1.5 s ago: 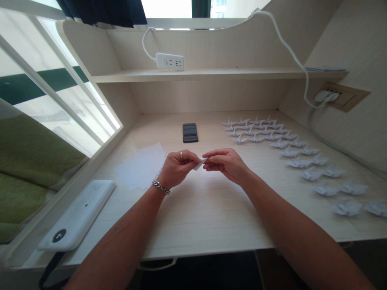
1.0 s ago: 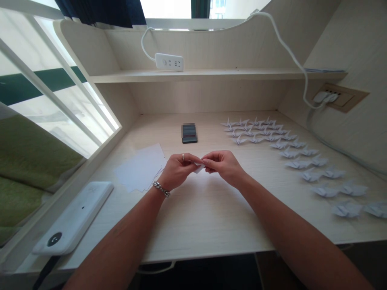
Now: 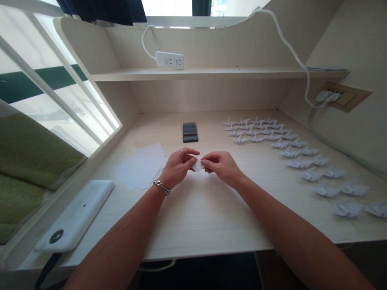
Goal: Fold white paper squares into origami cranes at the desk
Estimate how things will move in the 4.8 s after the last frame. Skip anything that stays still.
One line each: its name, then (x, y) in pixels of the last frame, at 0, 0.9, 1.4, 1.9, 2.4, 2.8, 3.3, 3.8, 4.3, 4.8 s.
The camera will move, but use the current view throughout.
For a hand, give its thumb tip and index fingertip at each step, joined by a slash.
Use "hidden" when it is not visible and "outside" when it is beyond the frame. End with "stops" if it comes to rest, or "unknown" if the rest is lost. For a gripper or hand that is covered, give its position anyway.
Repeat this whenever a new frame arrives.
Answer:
left hand: (200, 159)/(199, 155) (200, 157)/(194, 154) (199, 156)/(197, 160) (201, 156)/(198, 160) (202, 158)/(199, 162) (202, 157)/(199, 161) (201, 156)/(198, 160) (199, 156)/(196, 159) (203, 157)/(200, 161) (203, 162)/(201, 167)
right hand: (200, 162)/(200, 164) (201, 160)/(202, 165) (205, 156)/(205, 161) (203, 157)/(204, 161) (201, 160)/(203, 163) (202, 158)/(205, 162) (203, 156)/(206, 161) (204, 155)/(205, 159) (201, 158)/(204, 162) (204, 164)/(204, 168)

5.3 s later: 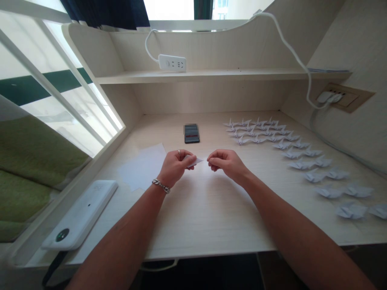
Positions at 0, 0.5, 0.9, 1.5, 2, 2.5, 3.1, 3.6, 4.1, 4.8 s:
partly folded white origami paper: (197, 161) (200, 162) (201, 162) (207, 168) (204, 171) (210, 162) (201, 169) (198, 166) (205, 168) (204, 162)
left hand: (199, 157)/(196, 160) (202, 158)/(199, 161) (204, 158)/(201, 162) (202, 167)/(203, 171) (203, 167)/(203, 171) (197, 160)/(196, 163) (202, 164)/(201, 168) (199, 159)/(196, 164) (200, 167)/(200, 172) (204, 162)/(201, 166)
right hand: (209, 161)/(208, 162) (209, 162)/(209, 164) (205, 159)/(206, 163) (212, 161)/(213, 164) (208, 166)/(210, 169) (215, 155)/(217, 158) (205, 167)/(204, 170) (205, 162)/(206, 165) (208, 162)/(210, 165) (210, 153)/(212, 158)

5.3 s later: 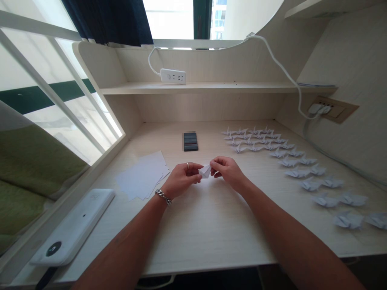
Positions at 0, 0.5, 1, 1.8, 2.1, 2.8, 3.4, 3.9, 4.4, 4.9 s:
left hand: (205, 177)/(205, 171) (201, 170)/(205, 172) (200, 167)/(198, 177) (202, 166)/(201, 175) (202, 166)/(202, 174) (203, 165)/(200, 169) (203, 165)/(199, 169) (203, 166)/(200, 170) (202, 169)/(200, 172) (205, 173)/(203, 171)
right hand: (209, 163)/(211, 168) (205, 163)/(205, 169) (200, 172)/(202, 159) (198, 173)/(202, 157) (203, 169)/(200, 159) (203, 166)/(203, 170) (202, 166)/(202, 170) (204, 167)/(204, 171) (206, 170)/(205, 174) (205, 175)/(201, 168)

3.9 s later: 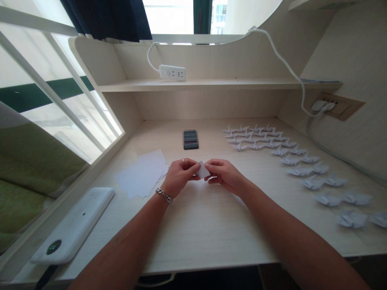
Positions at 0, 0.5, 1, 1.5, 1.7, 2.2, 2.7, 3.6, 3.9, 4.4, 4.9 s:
left hand: (203, 165)/(201, 168) (202, 167)/(200, 171) (205, 172)/(203, 169) (199, 166)/(197, 162) (199, 165)/(197, 161) (202, 169)/(203, 164) (206, 175)/(207, 164) (206, 174)/(207, 167) (205, 175)/(206, 167) (204, 172)/(202, 170) (205, 170)/(202, 161)
right hand: (205, 166)/(204, 170) (206, 169)/(205, 173) (205, 174)/(201, 167) (206, 169)/(204, 165) (206, 170)/(202, 164) (203, 171)/(202, 169) (205, 172)/(205, 165) (202, 173)/(202, 170) (202, 174)/(203, 172) (202, 173)/(202, 170) (205, 171)/(202, 168)

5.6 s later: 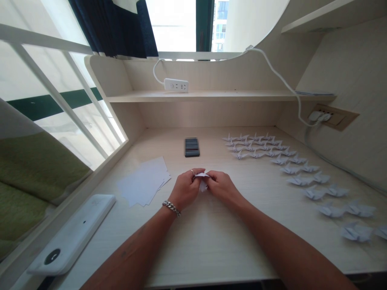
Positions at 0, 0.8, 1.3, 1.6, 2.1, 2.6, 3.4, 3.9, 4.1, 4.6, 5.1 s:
left hand: (199, 177)/(206, 171) (200, 174)/(200, 169) (203, 172)/(201, 170) (204, 173)/(203, 171) (205, 175)/(204, 171) (203, 178)/(204, 168) (200, 177)/(205, 169) (207, 180)/(207, 186) (207, 183)/(206, 188) (207, 184)/(206, 189) (204, 175)/(205, 169)
right hand: (205, 177)/(204, 185) (201, 176)/(200, 172) (203, 174)/(199, 171) (203, 176)/(200, 171) (202, 177)/(200, 172) (206, 173)/(203, 171) (206, 175)/(203, 172) (204, 175)/(202, 174) (204, 176)/(202, 174) (203, 176)/(204, 175) (206, 173)/(205, 169)

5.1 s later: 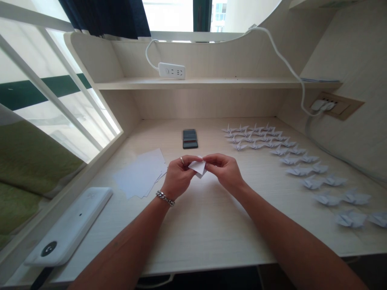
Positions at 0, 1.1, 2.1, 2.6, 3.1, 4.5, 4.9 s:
right hand: (203, 165)/(203, 160) (202, 165)/(203, 165) (202, 164)/(203, 165) (202, 165)/(207, 169) (203, 164)/(202, 165) stops

